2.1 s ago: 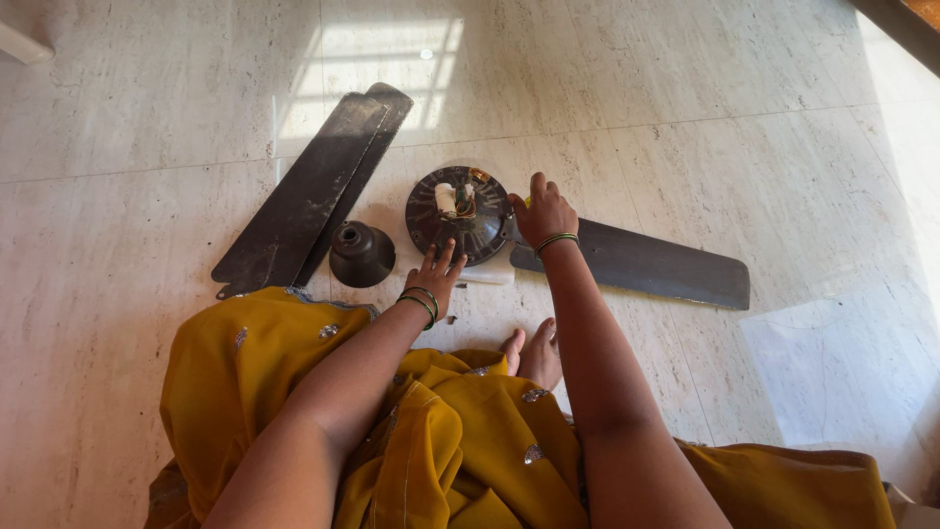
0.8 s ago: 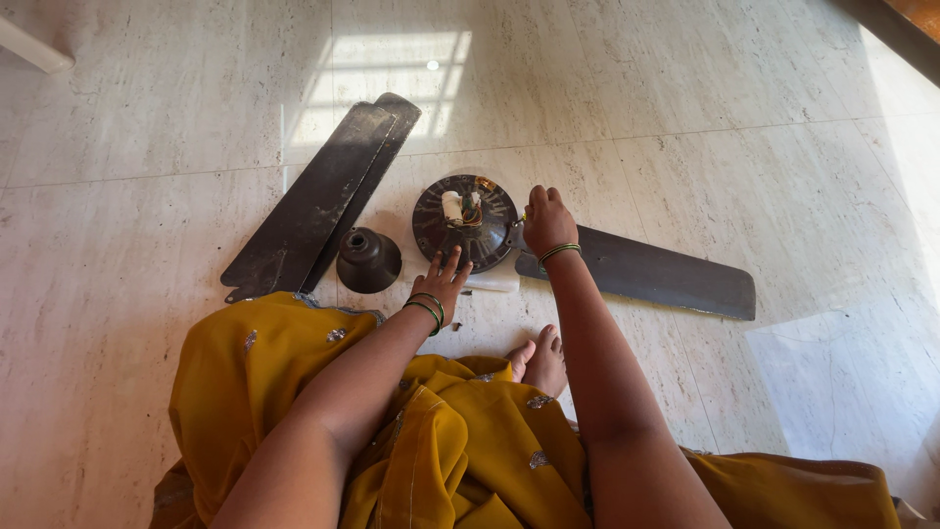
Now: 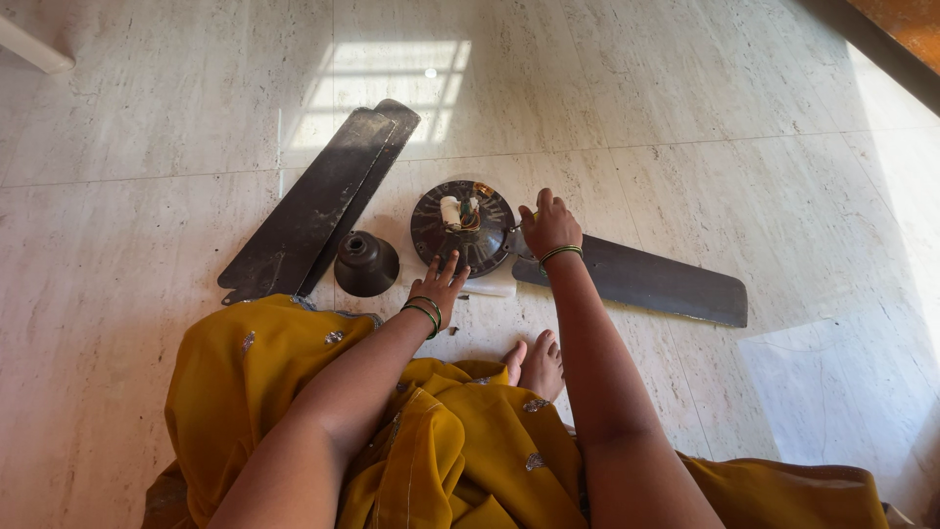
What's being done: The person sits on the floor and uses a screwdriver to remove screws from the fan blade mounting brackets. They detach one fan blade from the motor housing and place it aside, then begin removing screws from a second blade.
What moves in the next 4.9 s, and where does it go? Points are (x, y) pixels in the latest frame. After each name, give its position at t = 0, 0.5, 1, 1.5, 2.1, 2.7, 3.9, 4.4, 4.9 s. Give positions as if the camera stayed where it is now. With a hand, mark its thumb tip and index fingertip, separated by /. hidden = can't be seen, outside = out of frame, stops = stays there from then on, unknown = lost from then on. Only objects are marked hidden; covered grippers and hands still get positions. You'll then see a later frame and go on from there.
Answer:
right hand: (523, 209)/(541, 206) (532, 224)/(527, 214) (530, 224)/(522, 215) (531, 215)/(533, 203) (536, 221)/(529, 205) (517, 209)/(534, 207) (528, 217)/(530, 202) (535, 222)/(528, 214) (533, 214)/(541, 211)

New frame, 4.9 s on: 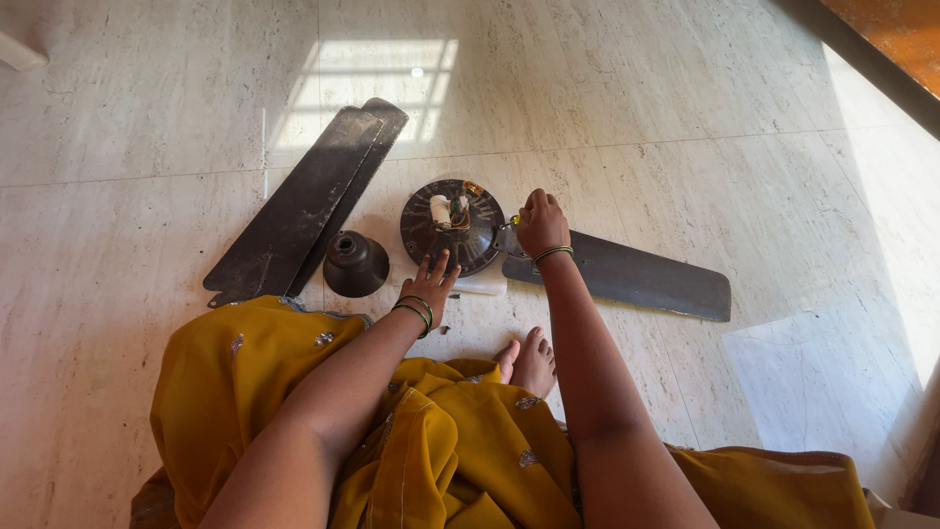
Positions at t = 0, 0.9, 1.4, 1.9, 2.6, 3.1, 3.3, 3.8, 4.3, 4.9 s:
right hand: (523, 211)/(531, 208) (525, 207)/(532, 205) (528, 216)/(527, 201) (532, 216)/(530, 210) (528, 207)/(541, 209) (529, 213)/(535, 213) (529, 213)/(534, 212) (526, 214)/(539, 212) (533, 209)/(549, 208) (531, 212)/(542, 207)

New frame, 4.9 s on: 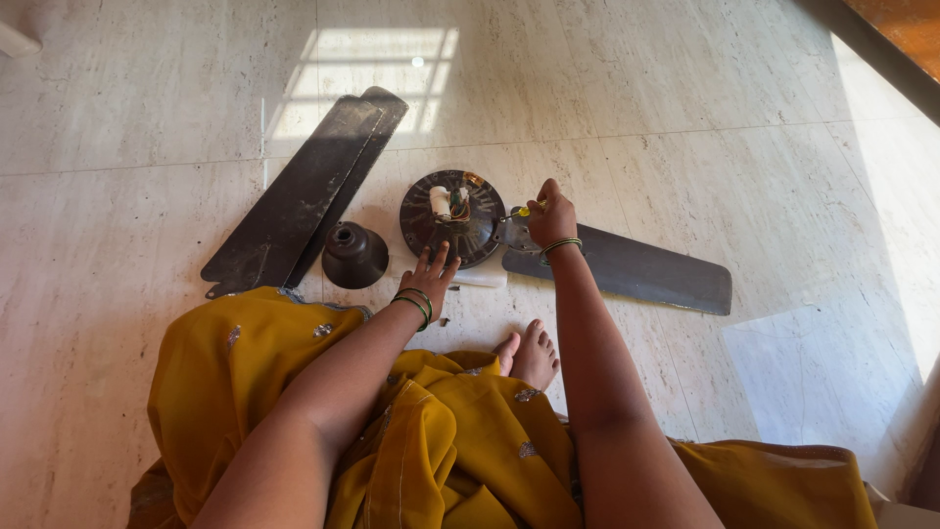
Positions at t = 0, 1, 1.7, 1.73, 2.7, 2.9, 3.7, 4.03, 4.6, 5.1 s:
yellow-handled screwdriver: (526, 210) (536, 215) (550, 252) (549, 250) (549, 260) (550, 247) (553, 246) (558, 254) (554, 242) (555, 259)
left hand: (426, 296)/(459, 258) (436, 308)/(457, 256) (439, 306)/(459, 260) (440, 306)/(459, 260) (440, 310)/(461, 261) (441, 304)/(462, 260) (446, 300)/(462, 260) (442, 303)/(461, 261) stops
right hand: (530, 203)/(542, 197) (522, 213)/(531, 211) (505, 223)/(502, 216) (504, 222)/(502, 217) (505, 220)/(507, 217) (506, 229)/(501, 220) (505, 230)/(502, 221) (499, 221)/(511, 215) (506, 231)/(500, 219) (502, 221)/(510, 218)

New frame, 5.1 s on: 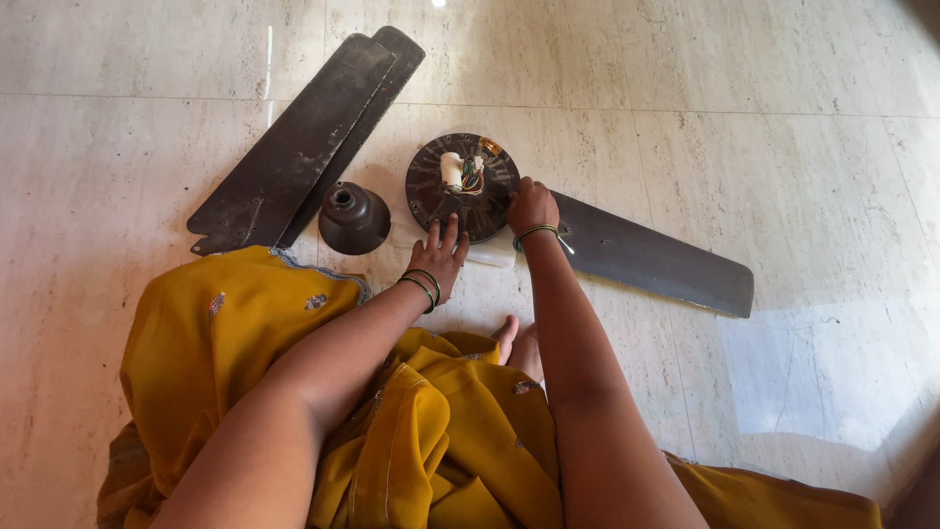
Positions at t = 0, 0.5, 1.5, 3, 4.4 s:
yellow-handled screwdriver: (564, 242) (562, 226) hidden (588, 254) (563, 233)
dark brown fan blade: (640, 254) (640, 254) (640, 254) (645, 182) (268, 104)
left hand: (438, 279)/(465, 233) (441, 275)/(464, 232) (439, 263)/(468, 230) (460, 186)/(454, 179) (202, 174)/(199, 148)
right hand: (513, 195)/(522, 193) (513, 201)/(509, 194) (482, 271)/(478, 269) (619, 207)/(622, 213) (575, 167)/(568, 161)

